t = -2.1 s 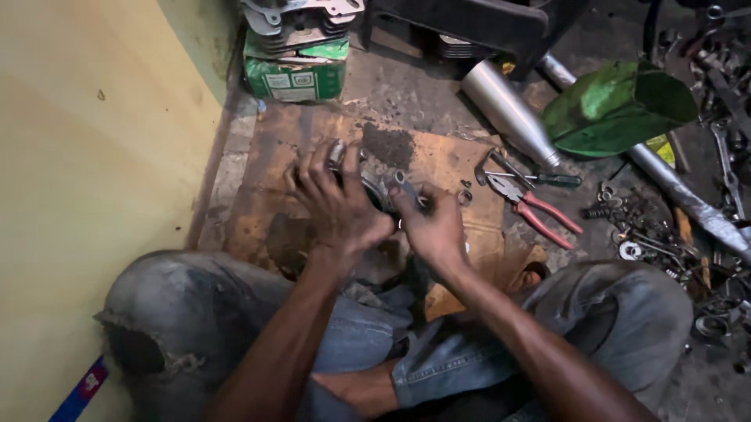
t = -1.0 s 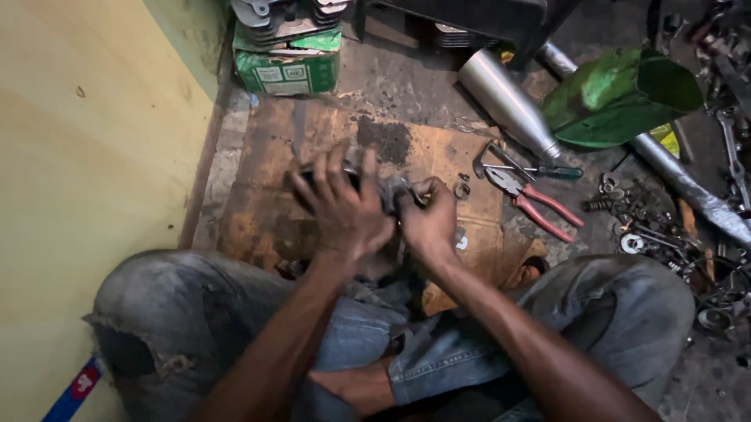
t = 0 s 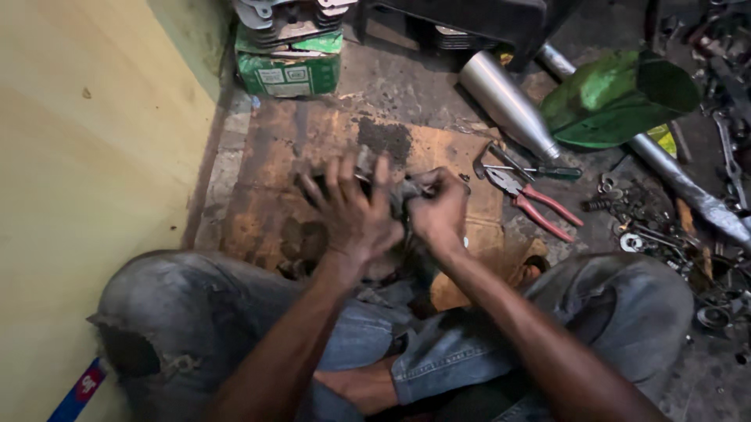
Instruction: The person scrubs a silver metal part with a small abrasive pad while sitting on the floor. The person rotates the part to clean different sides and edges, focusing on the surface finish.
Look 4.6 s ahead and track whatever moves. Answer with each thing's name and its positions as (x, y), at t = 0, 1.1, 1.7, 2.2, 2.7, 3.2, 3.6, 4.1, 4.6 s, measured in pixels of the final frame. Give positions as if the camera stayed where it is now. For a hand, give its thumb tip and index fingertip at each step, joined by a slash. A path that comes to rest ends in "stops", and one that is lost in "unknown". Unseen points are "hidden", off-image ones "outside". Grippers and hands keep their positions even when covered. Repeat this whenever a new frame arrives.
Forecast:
small blue-grey abrasive pad: (408, 191) (428, 189) (414, 202) (418, 198) (435, 167) (383, 211) (385, 217) (401, 208) (386, 217)
left hand: (390, 176)/(381, 151) (397, 182)/(349, 138) (384, 199)/(345, 146) (400, 213)/(351, 139) (400, 204)/(343, 130) (387, 208)/(359, 141) (395, 214)/(358, 146) (408, 218)/(356, 148) (409, 217)/(357, 140)
right hand: (412, 190)/(419, 186) (417, 187)/(427, 193) (418, 188)/(426, 182) (423, 185)/(426, 186) (428, 162)/(437, 153) (388, 205)/(379, 193) (394, 198)/(384, 191) (417, 191)/(392, 199) (413, 204)/(391, 200)

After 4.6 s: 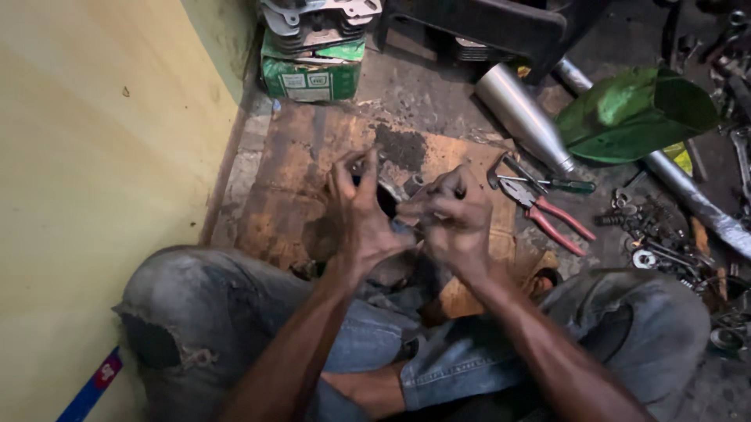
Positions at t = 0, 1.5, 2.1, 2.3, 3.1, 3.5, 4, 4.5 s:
round silver metal cover: (387, 197) (384, 186) (383, 223) (381, 232) (404, 249) (396, 238) (383, 219) (388, 234)
small blue-grey abrasive pad: (401, 223) (402, 215) (425, 178) (413, 188) (420, 171) (427, 200) (423, 166) (412, 173)
left hand: (422, 223)/(375, 147) (419, 203)/(372, 137) (363, 177)/(403, 176) (375, 174)/(413, 176) (414, 197)/(432, 203) (405, 188)/(424, 190) (383, 162)/(393, 168) (386, 165)/(396, 171)
right hand: (428, 210)/(407, 206) (416, 197)/(409, 198) (430, 177)/(436, 165) (403, 186)/(411, 176) (411, 183)/(429, 173) (431, 182)/(437, 188) (437, 158)/(448, 161) (407, 162)/(417, 155)

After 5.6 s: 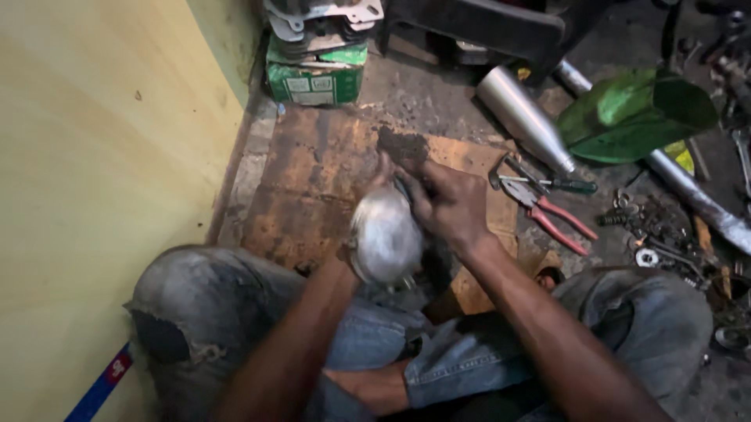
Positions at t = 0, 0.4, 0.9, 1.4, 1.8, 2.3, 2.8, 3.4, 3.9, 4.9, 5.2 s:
round silver metal cover: (386, 236) (376, 229) (369, 221) (388, 238) (373, 223) (376, 211) (376, 206) (379, 211) (374, 208) (372, 203) (382, 206)
small blue-grey abrasive pad: (402, 188) (399, 186) (418, 193) (403, 178) (405, 192) (405, 172) (404, 176) (407, 169) hidden hidden hidden
left hand: (381, 192)/(392, 192) (376, 184)/(388, 183) (368, 178)/(382, 176) (387, 191)/(403, 190) (367, 182)/(384, 181) (367, 185)/(384, 184) (365, 161)/(383, 159) (363, 169)/(384, 166) (367, 172)/(388, 166) (348, 168)/(376, 156) (358, 170)/(383, 160)
right hand: (404, 180)/(406, 172) (399, 176)/(407, 173) (411, 177)/(414, 171) (403, 168)/(405, 167) (403, 171)/(411, 171) (413, 160)/(429, 157) (390, 188)/(393, 170) (405, 180)/(403, 169) (401, 178)/(400, 167) (437, 149)/(431, 154) (430, 153)/(418, 161)

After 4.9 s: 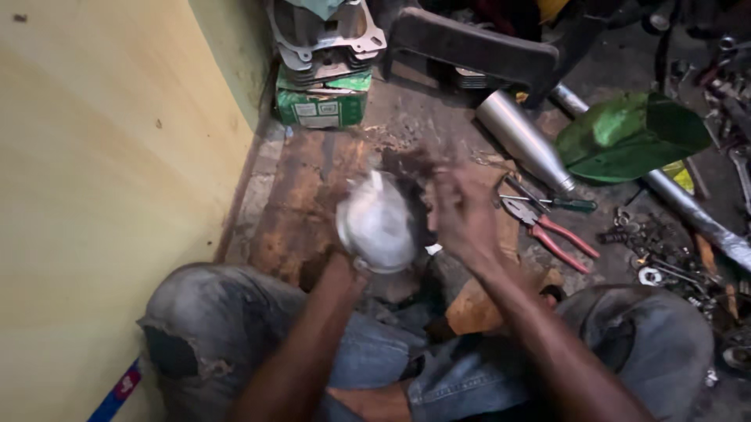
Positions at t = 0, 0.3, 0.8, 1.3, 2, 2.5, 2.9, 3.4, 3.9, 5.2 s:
round silver metal cover: (377, 225) (386, 228) (379, 236) (365, 223) (395, 233) (397, 233) (377, 233) (352, 217) (352, 207) (367, 205)
left hand: (354, 191)/(380, 180) (364, 193)/(387, 183) (373, 195)/(394, 185) (365, 190)/(380, 178) (403, 214)/(389, 160) (399, 202)/(407, 178) (366, 193)/(391, 180) (324, 178)/(366, 174) (308, 180)/(350, 166) (314, 176)/(355, 166)
right hand: (439, 174)/(434, 178) (432, 177)/(421, 185) (406, 204)/(405, 175) (393, 214)/(382, 186) (412, 205)/(406, 189) (410, 201)/(403, 200) (403, 212)/(402, 208) (390, 227)/(380, 219) (384, 245)/(385, 211) (371, 235)/(416, 184)

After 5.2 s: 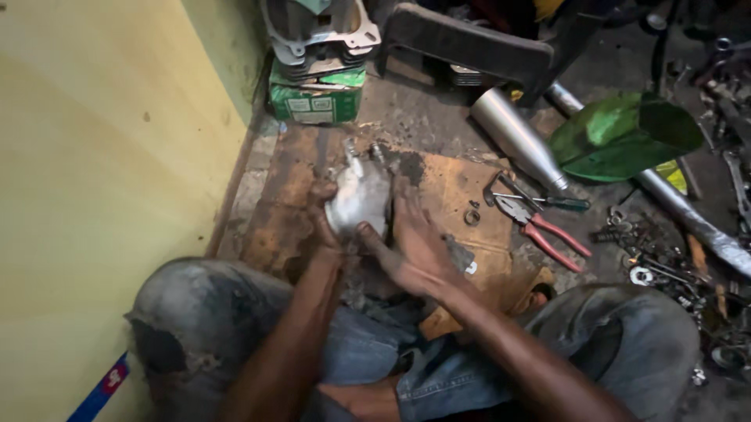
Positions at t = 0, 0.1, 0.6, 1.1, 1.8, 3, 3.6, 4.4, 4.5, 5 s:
round silver metal cover: (359, 200) (358, 202) (363, 203) (363, 206) (375, 213) (345, 191) (356, 183) (366, 176) (350, 165) (346, 162)
left hand: (306, 171)/(347, 161) (306, 169)/(348, 159) (308, 166)/(351, 158) (305, 171)/(348, 162) (317, 170)/(362, 164) (276, 172)/(350, 150) (321, 170)/(356, 150) (395, 202)/(341, 129) (373, 183)/(330, 127) (371, 188)/(325, 128)
right hand: (362, 230)/(407, 179) (356, 243)/(401, 186) (358, 239)/(404, 183) (357, 254)/(406, 189) (386, 204)/(397, 189) (395, 216)/(399, 184) (398, 204)/(392, 203) (404, 212)/(390, 202) (401, 209)/(388, 207) (397, 214)/(377, 223)

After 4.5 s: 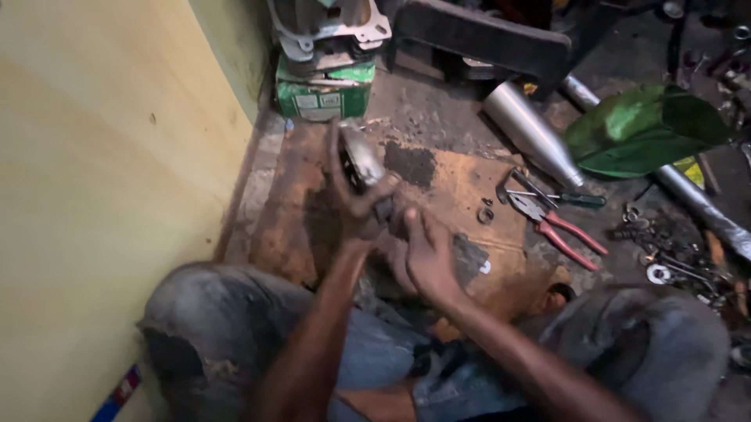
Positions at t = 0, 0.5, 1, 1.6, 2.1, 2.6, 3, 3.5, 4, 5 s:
round silver metal cover: (363, 164) (358, 161) (367, 167) (372, 159) (369, 164) (378, 166) (380, 172) (375, 171) (348, 172) (369, 192)
left hand: (387, 182)/(341, 125) (384, 188)/(336, 125) (394, 190)/(343, 128) (399, 185)/(353, 126) (403, 188)/(347, 120) (411, 190)/(356, 123) (409, 199)/(365, 131) (393, 192)/(364, 128) (298, 148)/(345, 131) (332, 152)/(389, 158)
right hand: (413, 208)/(399, 206) (409, 213)/(388, 222) (409, 217)/(396, 222) (421, 213)/(401, 208) (414, 206)/(399, 205) (418, 215)/(401, 213) (417, 222)/(401, 218) (416, 211)/(402, 208) (428, 189)/(429, 186) (360, 311)/(366, 198)

